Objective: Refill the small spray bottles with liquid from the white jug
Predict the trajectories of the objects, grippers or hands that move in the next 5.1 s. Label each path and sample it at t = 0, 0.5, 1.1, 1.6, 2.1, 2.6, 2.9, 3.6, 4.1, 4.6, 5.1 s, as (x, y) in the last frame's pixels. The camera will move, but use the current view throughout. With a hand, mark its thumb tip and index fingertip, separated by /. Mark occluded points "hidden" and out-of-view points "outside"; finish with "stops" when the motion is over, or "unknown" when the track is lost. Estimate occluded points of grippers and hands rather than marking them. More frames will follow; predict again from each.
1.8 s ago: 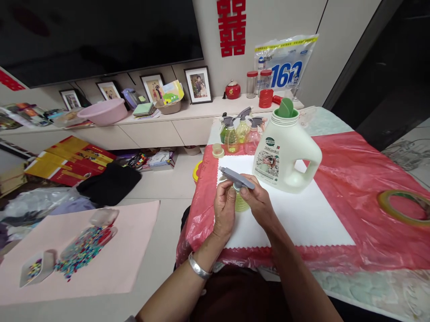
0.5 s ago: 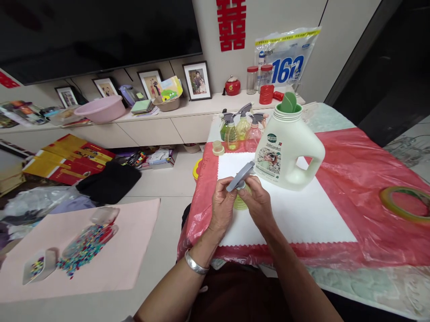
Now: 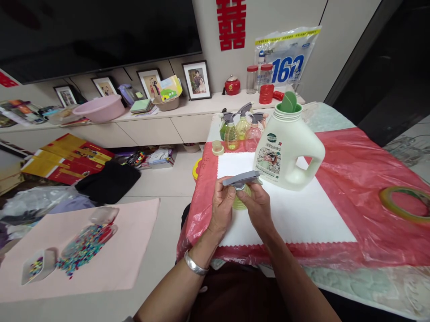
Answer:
right hand: (238, 190)/(238, 181) (242, 188)/(234, 184) (242, 188)/(234, 185) (236, 191)/(237, 181) (237, 190)/(235, 182) (241, 188)/(235, 181) (237, 189)/(236, 179) (240, 186)/(237, 179) (240, 189)/(234, 178) (238, 188)/(236, 179) (233, 203)/(240, 186)

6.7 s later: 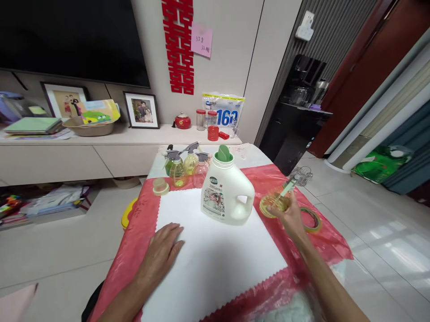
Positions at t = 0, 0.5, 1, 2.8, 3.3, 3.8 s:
yellow spray bottle: (273, 204) (264, 173) stops
gray spray head with pale green trigger: (296, 179) (273, 156) stops
pink spray bottle: (200, 174) (200, 174) (200, 174) (195, 176) (185, 184) (205, 248)
gray spray head with pink trigger: (203, 157) (203, 157) (203, 157) (198, 157) (188, 153) (182, 199)
left hand: (181, 241)/(183, 231) (179, 244)/(181, 230) (177, 244)/(180, 230) (200, 163)/(202, 162) (184, 160)/(182, 161) (193, 202)/(188, 202)
right hand: (267, 205)/(279, 189) (260, 169)/(269, 164) (276, 169)/(281, 168) (276, 198)/(272, 191) (281, 197)/(281, 190) (222, 265)/(211, 222)

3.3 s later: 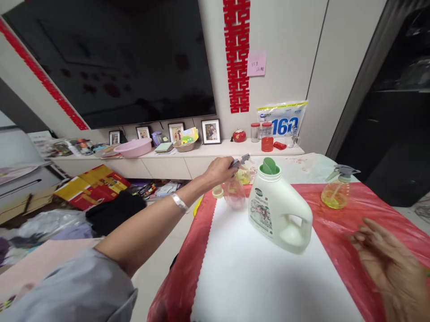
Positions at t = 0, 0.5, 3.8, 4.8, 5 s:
pink spray bottle: (234, 191) (244, 253) (251, 261) (250, 270) (253, 275)
gray spray head with pink trigger: (238, 164) (227, 202) (238, 215) (236, 222) (240, 224)
left hand: (234, 170)/(233, 170) (234, 207)/(232, 206) (203, 308)/(209, 294) (251, 244)/(245, 223) (243, 245)/(252, 236)
right hand: (365, 232)/(366, 222) (261, 281)/(253, 232) (259, 285)/(250, 229) (258, 297)/(243, 236) (265, 304)/(243, 239)

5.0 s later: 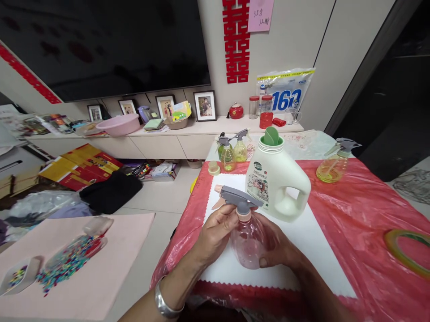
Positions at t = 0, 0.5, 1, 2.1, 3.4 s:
pink spray bottle: (249, 241) (246, 233) (251, 238) (252, 220) (238, 211)
gray spray head with pink trigger: (238, 198) (231, 197) (185, 161) (222, 185) (222, 185)
left hand: (242, 217)/(250, 208) (250, 213)/(239, 199) (198, 162)/(197, 166) (256, 234)/(247, 199) (245, 219)/(230, 194)
right hand: (261, 266)/(240, 212) (248, 256)/(244, 207) (256, 264)/(245, 213) (258, 239)/(253, 197) (325, 208)/(329, 209)

